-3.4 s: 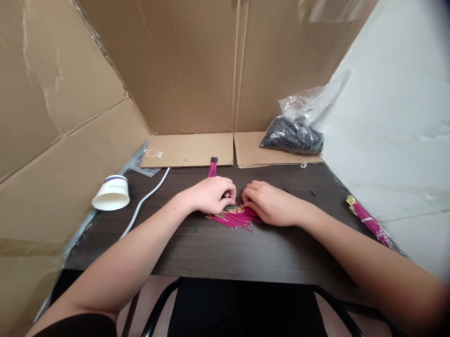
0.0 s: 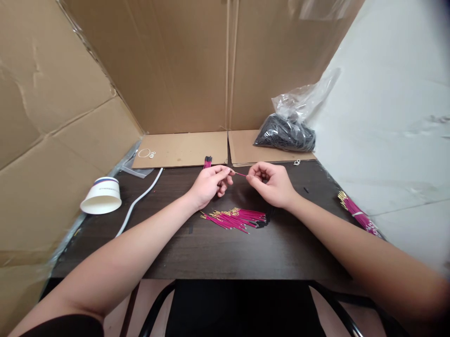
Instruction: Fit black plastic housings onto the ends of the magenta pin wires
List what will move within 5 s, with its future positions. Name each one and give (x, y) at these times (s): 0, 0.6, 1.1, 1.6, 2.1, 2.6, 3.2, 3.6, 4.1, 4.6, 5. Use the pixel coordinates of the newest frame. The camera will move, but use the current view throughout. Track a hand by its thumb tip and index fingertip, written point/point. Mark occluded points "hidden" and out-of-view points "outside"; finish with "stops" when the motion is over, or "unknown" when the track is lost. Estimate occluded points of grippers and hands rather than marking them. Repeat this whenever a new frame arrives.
magenta pin wire: (240, 174) (241, 175) (242, 176) (242, 176) (242, 176) (243, 168) (242, 174) (213, 162) (209, 165) (209, 166) hidden
small black plastic housing: (233, 171) (234, 173) (235, 175) (236, 175) (235, 174) (237, 162) (243, 164) (213, 154) (210, 158) (210, 159) hidden
left hand: (231, 169)/(233, 175) (234, 171)/(235, 177) (236, 172)/(237, 177) (237, 173)/(238, 178) (236, 173)/(238, 178) (241, 183)/(240, 184) (246, 188)/(242, 194) (215, 172)/(213, 177) (207, 173)/(206, 177) (208, 174)/(205, 179) (225, 183)/(222, 185)
right hand: (248, 179)/(251, 182) (247, 179)/(250, 183) (245, 178)/(249, 182) (243, 179)/(249, 183) (245, 179)/(250, 182) (244, 172)/(248, 177) (239, 178)/(243, 182) (240, 183)/(243, 182) (242, 185)/(244, 185) (253, 178)/(255, 179) (272, 183)/(275, 184)

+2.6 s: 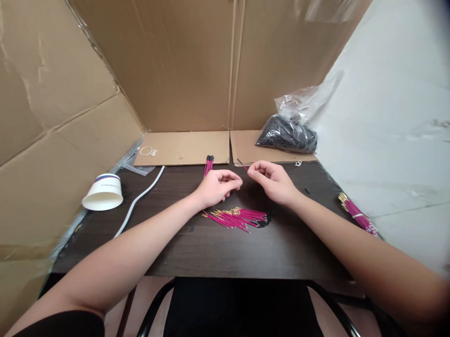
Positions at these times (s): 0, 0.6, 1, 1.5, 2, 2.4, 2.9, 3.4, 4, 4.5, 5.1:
magenta pin wire: (245, 168) (244, 173) (215, 161) (211, 164) (211, 165) hidden hidden hidden hidden hidden hidden
small black plastic housing: (240, 161) (245, 164) (216, 153) (212, 157) (212, 158) hidden hidden hidden hidden hidden hidden
left hand: (243, 183)/(242, 183) (248, 188)/(244, 194) (217, 171)/(215, 176) (209, 172)/(208, 176) (210, 173)/(207, 177) (227, 182)/(224, 184) (238, 196)/(237, 197) (245, 187)/(243, 192) (241, 184)/(239, 187) (237, 181)/(236, 183) (236, 182)/(236, 183)
right hand: (246, 172)/(250, 176) (241, 177)/(245, 182) (243, 182)/(245, 181) (244, 184)/(246, 185) (255, 177)/(257, 179) (274, 183)/(276, 184) (262, 187)/(263, 190) (245, 188)/(244, 191) (246, 192)/(248, 188) (251, 205)/(253, 210) (248, 205)/(252, 210)

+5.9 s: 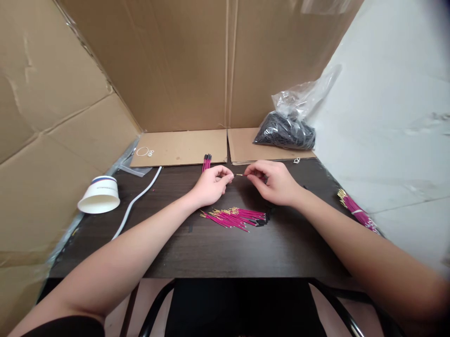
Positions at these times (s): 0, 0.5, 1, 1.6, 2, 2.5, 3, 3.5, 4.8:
magenta pin wire: (243, 174) (242, 176) (242, 179) (242, 180) (242, 180) (239, 181) (240, 179) (240, 180) (207, 160)
small black plastic housing: (233, 176) (234, 177) (237, 181) (237, 181) (237, 181) (237, 181) (236, 180) (237, 181) (207, 151)
left hand: (232, 176)/(231, 179) (233, 177)/(233, 180) (235, 182)/(236, 183) (236, 181)/(236, 183) (236, 182)/(236, 184) (235, 182)/(236, 184) (235, 181)/(236, 184) (236, 182)/(236, 184) (206, 168)/(205, 174)
right hand: (251, 176)/(247, 179) (250, 178)/(246, 180) (249, 178)/(245, 182) (249, 180)/(244, 183) (246, 180)/(243, 183) (247, 179)/(241, 184) (247, 180)/(244, 183) (246, 180)/(246, 184) (245, 184)/(243, 179)

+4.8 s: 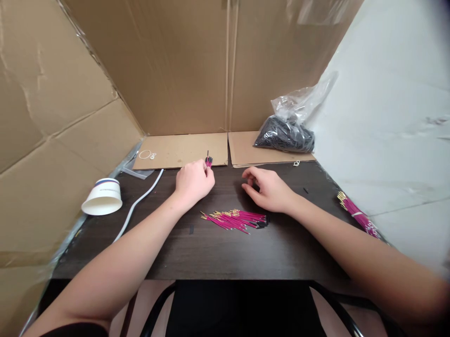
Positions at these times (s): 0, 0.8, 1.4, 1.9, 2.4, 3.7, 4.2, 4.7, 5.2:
magenta pin wire: hidden hidden hidden hidden hidden (255, 181) (251, 194) stops
left hand: (208, 171)/(207, 176) (207, 173)/(206, 176) (238, 216)/(235, 214) unknown
right hand: (246, 186)/(244, 181) (252, 187)/(255, 186) (243, 205)/(250, 207) (242, 205)/(247, 207) (239, 210)/(246, 207) (250, 188)/(257, 188) (242, 198)/(246, 198) (256, 183)/(260, 187) (270, 200)/(277, 202)

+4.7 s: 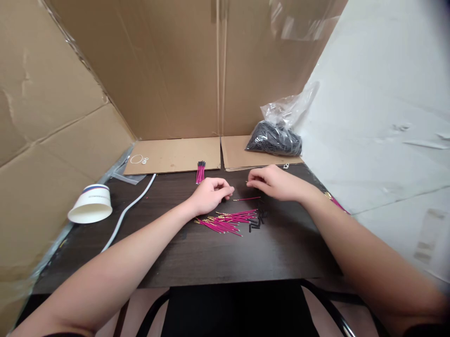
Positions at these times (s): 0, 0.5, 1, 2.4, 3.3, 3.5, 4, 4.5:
magenta pin wire: hidden hidden (262, 199) (235, 182) (236, 180) (236, 182) stops
left hand: (237, 190)/(230, 197) (236, 191)/(230, 198) (236, 190)/(230, 197) (232, 182)/(232, 188) (232, 179)/(229, 186) (232, 180)/(231, 186) (232, 182)/(232, 188) (232, 184)/(233, 190)
right hand: (248, 186)/(252, 190) (261, 203)/(268, 205) (262, 201)/(269, 203) (238, 183)/(234, 186) (240, 182)/(240, 184) (239, 183)/(239, 185) (240, 184)/(239, 187) (238, 186)/(237, 189)

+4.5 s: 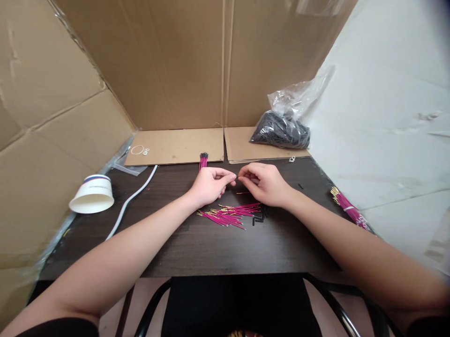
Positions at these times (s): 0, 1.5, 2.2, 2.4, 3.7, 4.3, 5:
magenta pin wire: (239, 178) (240, 177) (244, 182) (242, 184) (247, 183) stops
left hand: (235, 176)/(236, 182) (234, 176)/(236, 180) (231, 173)/(231, 177) (232, 175)/(233, 179) (229, 169)/(230, 176) (229, 170)/(231, 175) (231, 172)/(233, 178)
right hand: (242, 178)/(241, 181) (243, 178)/(244, 181) (249, 181)/(248, 183) (248, 184)/(246, 186) (249, 179)/(251, 182) (253, 173)/(254, 176) (251, 174)/(252, 178)

